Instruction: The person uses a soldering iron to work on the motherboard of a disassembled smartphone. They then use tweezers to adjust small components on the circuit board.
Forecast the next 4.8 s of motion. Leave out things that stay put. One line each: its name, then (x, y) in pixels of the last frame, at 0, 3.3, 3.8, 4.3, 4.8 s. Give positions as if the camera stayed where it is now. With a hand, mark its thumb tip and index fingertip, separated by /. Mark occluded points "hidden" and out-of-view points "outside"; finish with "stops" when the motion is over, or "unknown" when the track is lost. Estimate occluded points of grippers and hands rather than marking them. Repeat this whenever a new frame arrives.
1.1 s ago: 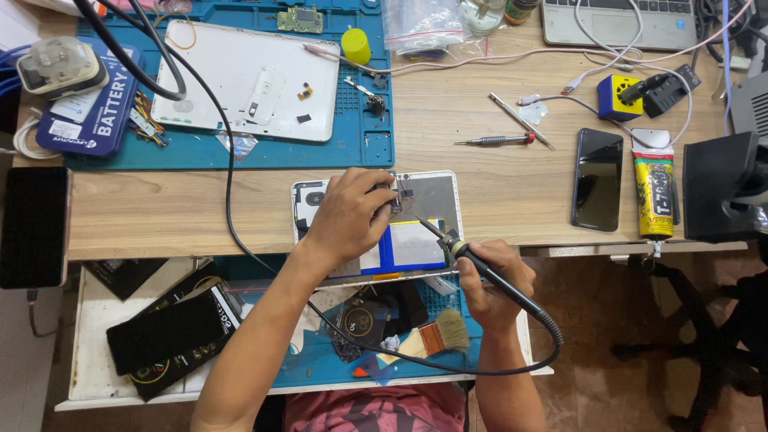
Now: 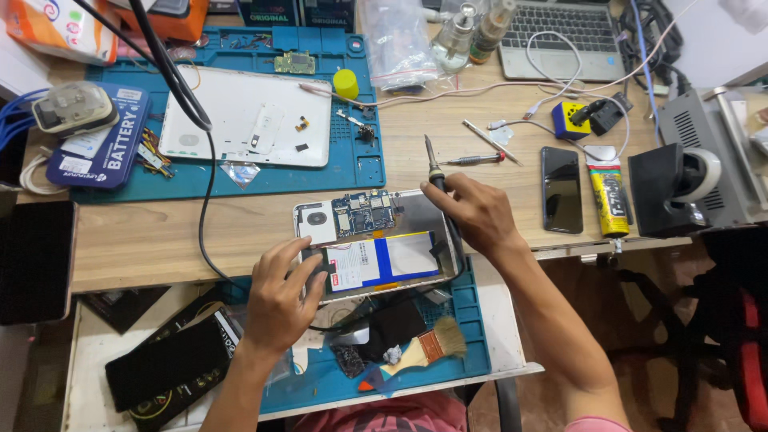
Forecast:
black soldering iron: (439, 184) hidden hidden (214, 364) (423, 310)
small yellow and blue box: (570, 119) outside outside hidden hidden
right hand: (444, 200)/(429, 193) outside outside outside (409, 334)/(388, 304)

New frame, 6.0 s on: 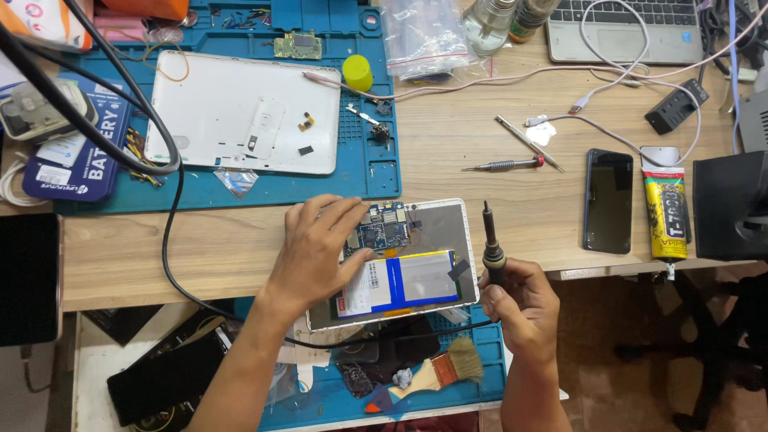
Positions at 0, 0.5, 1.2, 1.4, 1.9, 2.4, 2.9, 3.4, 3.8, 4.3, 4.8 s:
black soldering iron: (494, 264) (515, 250) (535, 275) (517, 289) (499, 309) (497, 304) (490, 296) (495, 272) (499, 280) (478, 296) (456, 296)
left hand: (373, 260)/(371, 214) (404, 246)/(402, 242) (404, 246)/(400, 253) (406, 247)/(401, 250) (407, 249)/(401, 254) (405, 281)/(412, 254) (426, 301)/(416, 259) (425, 301)/(419, 262) (404, 267)/(406, 246) (410, 247)/(405, 249) (405, 247)/(403, 252)
right hand: (494, 295)/(495, 274) (513, 293)/(513, 281) (512, 323)/(535, 307) (523, 340)/(533, 315) (513, 343)/(514, 328) (509, 337)/(511, 320) (502, 325)/(508, 306) (512, 308)/(513, 283) (504, 309)/(515, 290) (488, 315)/(490, 302) (457, 313)/(461, 302)

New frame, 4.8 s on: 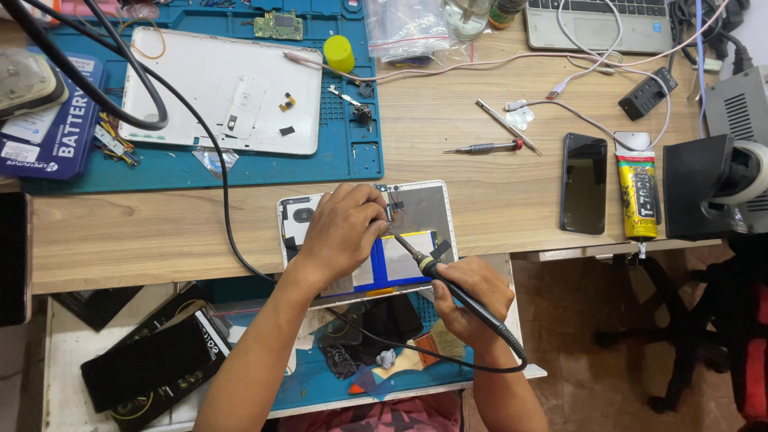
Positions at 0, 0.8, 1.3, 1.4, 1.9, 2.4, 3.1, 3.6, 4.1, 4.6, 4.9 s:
black soldering iron: (433, 270) (428, 266) (426, 267) (424, 268) (419, 272) (420, 270) (421, 270) (458, 269) (445, 271) (423, 277) (418, 277)
right hand: (434, 287)/(438, 277) (428, 282)/(433, 272) (423, 285)/(426, 276) (421, 287)/(424, 277) (416, 292)/(414, 282) (420, 291)/(417, 280) (419, 288)/(420, 277) (461, 292)/(462, 277) (437, 287)/(450, 277) (416, 293)/(423, 286) (410, 293)/(415, 285)

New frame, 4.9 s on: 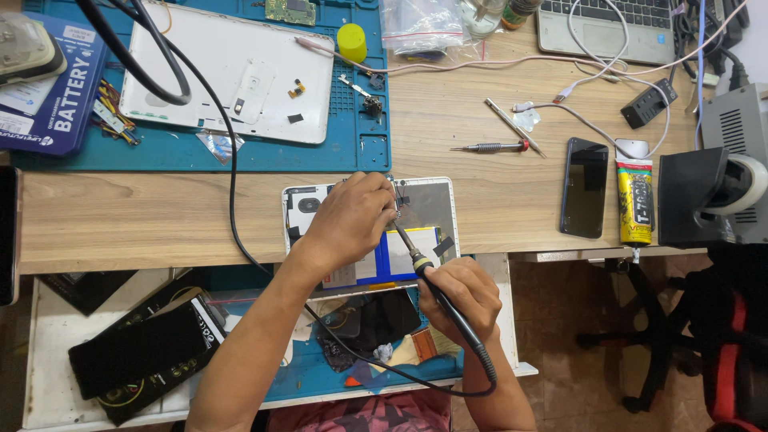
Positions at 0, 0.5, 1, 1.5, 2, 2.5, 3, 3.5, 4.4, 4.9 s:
black soldering iron: (427, 271) (426, 269) (425, 269) (425, 269) (424, 269) (424, 269) (447, 274) (474, 275) stops
left hand: (392, 217)/(390, 221) (392, 217)/(389, 221) (392, 216)/(390, 220) (391, 217)/(389, 221) (390, 218)/(388, 222) (391, 216)/(389, 220) (391, 218)/(389, 221) (367, 232)/(371, 193) stops
right hand: (418, 287)/(424, 279) (417, 282)/(423, 276) (416, 283)/(421, 276) (416, 282)/(422, 276) (415, 281)/(420, 277) (416, 282)/(420, 276) (438, 290)/(449, 280) (463, 289)/(475, 280) stops

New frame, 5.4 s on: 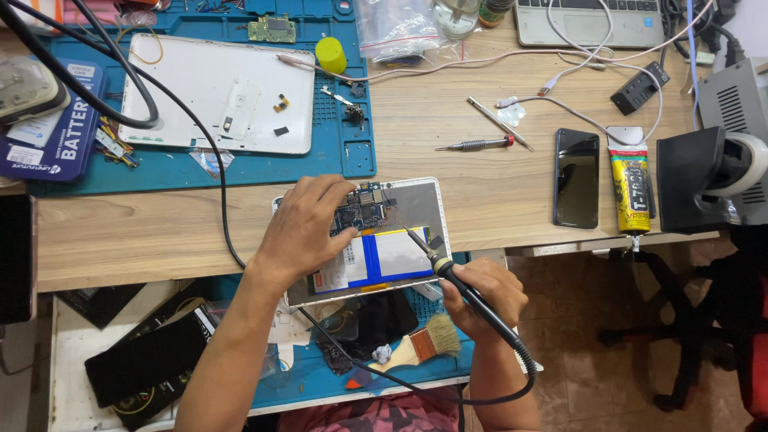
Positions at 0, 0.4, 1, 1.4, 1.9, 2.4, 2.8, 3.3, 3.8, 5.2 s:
black soldering iron: (448, 271) (445, 270) (457, 268) (451, 266) (447, 265) (450, 267) (451, 267) (455, 274) (446, 297) (479, 305)
left hand: (354, 235)/(355, 194) (352, 234)/(352, 198) (292, 241)/(295, 213) (289, 243)/(294, 215) (292, 241)/(288, 209) (282, 238)/(290, 205) (279, 240)/(280, 218) (248, 295)/(251, 288) (326, 390)/(331, 384) unknown
right hand: (441, 288)/(451, 276) (440, 286)/(450, 276) (452, 292)/(465, 278) (448, 288)/(461, 274) (444, 286)/(459, 274) (447, 287)/(461, 275) (448, 290)/(461, 275) (453, 299)/(473, 284) (444, 323)/(459, 327) (470, 322)/(488, 324)

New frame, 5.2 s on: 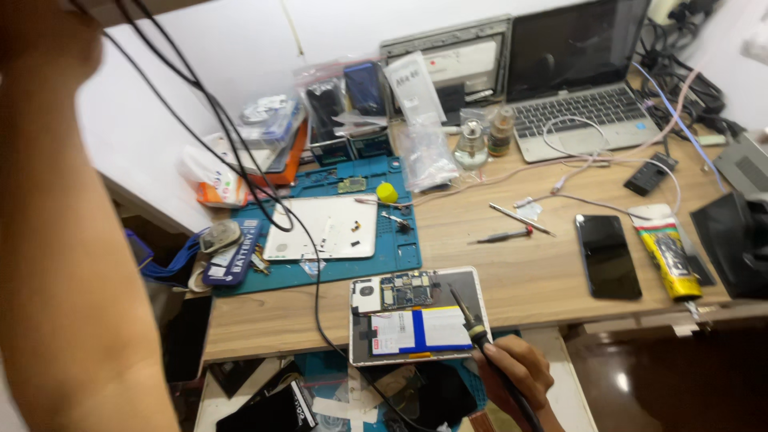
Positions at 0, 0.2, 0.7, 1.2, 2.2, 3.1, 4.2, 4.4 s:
black soldering iron: (481, 340) (479, 340) (486, 338) (385, 375) hidden hidden hidden hidden
left hand: (105, 31)/outside (205, 106)/(199, 87) (397, 376)/(395, 382) (394, 406)/(390, 398) outside (69, 306)/(60, 305) (124, 402)/(107, 388) (188, 391)/(170, 377)
right hand: (479, 356)/(489, 353) (476, 360)/(487, 356) (478, 359)/(496, 365) (392, 414)/(395, 402) (445, 366)/(445, 353) (449, 360)/(447, 352) (456, 373)/(455, 364) (471, 358)/(472, 345)

